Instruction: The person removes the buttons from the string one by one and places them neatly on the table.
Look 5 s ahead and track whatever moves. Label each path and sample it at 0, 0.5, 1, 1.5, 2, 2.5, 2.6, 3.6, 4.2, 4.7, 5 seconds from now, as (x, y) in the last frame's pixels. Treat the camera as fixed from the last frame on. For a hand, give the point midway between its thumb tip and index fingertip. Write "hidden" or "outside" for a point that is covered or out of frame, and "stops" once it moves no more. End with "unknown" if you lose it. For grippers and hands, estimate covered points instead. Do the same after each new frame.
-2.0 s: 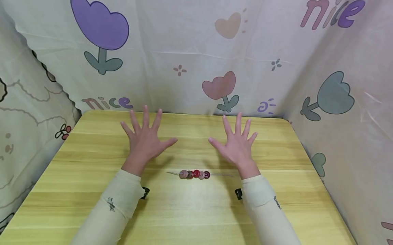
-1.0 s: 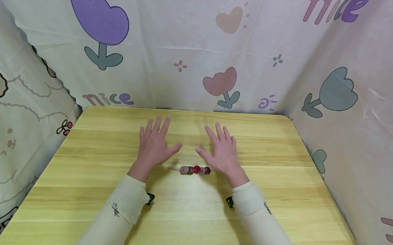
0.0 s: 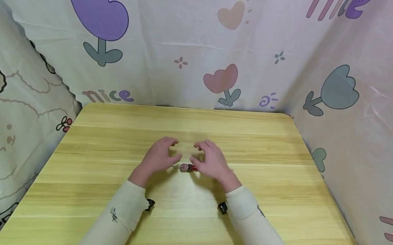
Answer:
pink round button: (183, 167) (183, 167) (183, 167) (183, 166) (183, 165) (183, 166) (183, 166) (187, 159) stops
left hand: (175, 150) (173, 161) (173, 166) (174, 170) (175, 169) (177, 168) (177, 168) (180, 161) (181, 161) (186, 163) (186, 163)
right hand: (189, 153) (184, 164) (185, 169) (183, 169) (180, 168) (179, 168) (180, 168) (185, 163) stops

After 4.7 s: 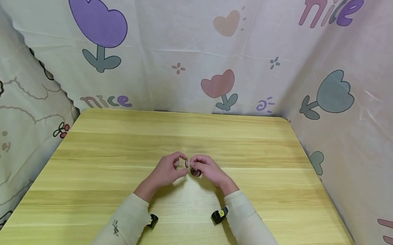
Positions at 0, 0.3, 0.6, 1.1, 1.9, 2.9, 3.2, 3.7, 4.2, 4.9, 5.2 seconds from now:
pink round button: (186, 164) (186, 163) (185, 163) (182, 163) (178, 162) (173, 160) (170, 160) (164, 162) (158, 165) (153, 169) (154, 170)
left hand: (184, 168) (184, 168) (182, 167) (179, 167) (175, 166) (170, 164) (167, 163) (161, 166) (155, 169) (149, 173) (151, 174)

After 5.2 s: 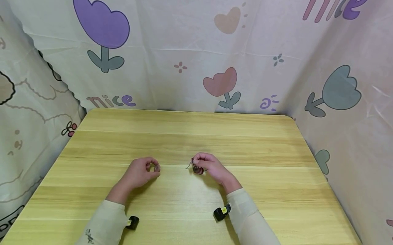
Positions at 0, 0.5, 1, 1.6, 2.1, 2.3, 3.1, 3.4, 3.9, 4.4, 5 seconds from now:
left hand: (154, 172) (153, 171) (152, 170) (154, 167) (164, 163) (166, 162) (179, 164) (184, 165) (187, 165) (185, 164) (182, 163)

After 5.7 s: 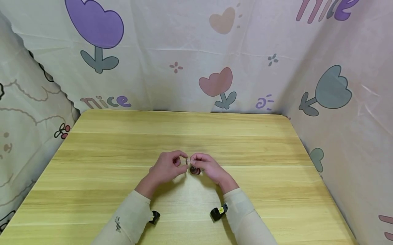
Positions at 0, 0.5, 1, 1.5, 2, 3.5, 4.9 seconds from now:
pink round button: (187, 161) (184, 161) (179, 161) (175, 161) (169, 160) (141, 163) (140, 170)
left hand: (184, 165) (180, 165) (176, 164) (171, 164) (166, 164) (136, 167) (136, 172)

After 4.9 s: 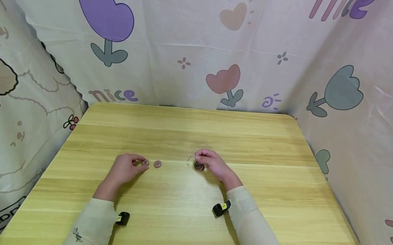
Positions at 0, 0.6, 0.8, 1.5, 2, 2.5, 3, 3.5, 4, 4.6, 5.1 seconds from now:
left hand: (142, 165) (140, 165) (141, 163) (156, 154) (167, 152) (177, 153) (181, 155) (186, 158) (188, 160) (183, 157) (178, 154)

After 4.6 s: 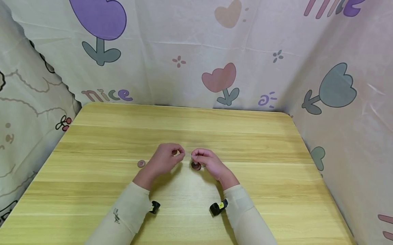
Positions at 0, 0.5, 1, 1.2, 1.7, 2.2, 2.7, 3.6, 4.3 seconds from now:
left hand: (179, 157) (174, 154) (173, 154) (173, 154) (169, 152) (162, 152) (158, 150) (147, 148) (147, 151)

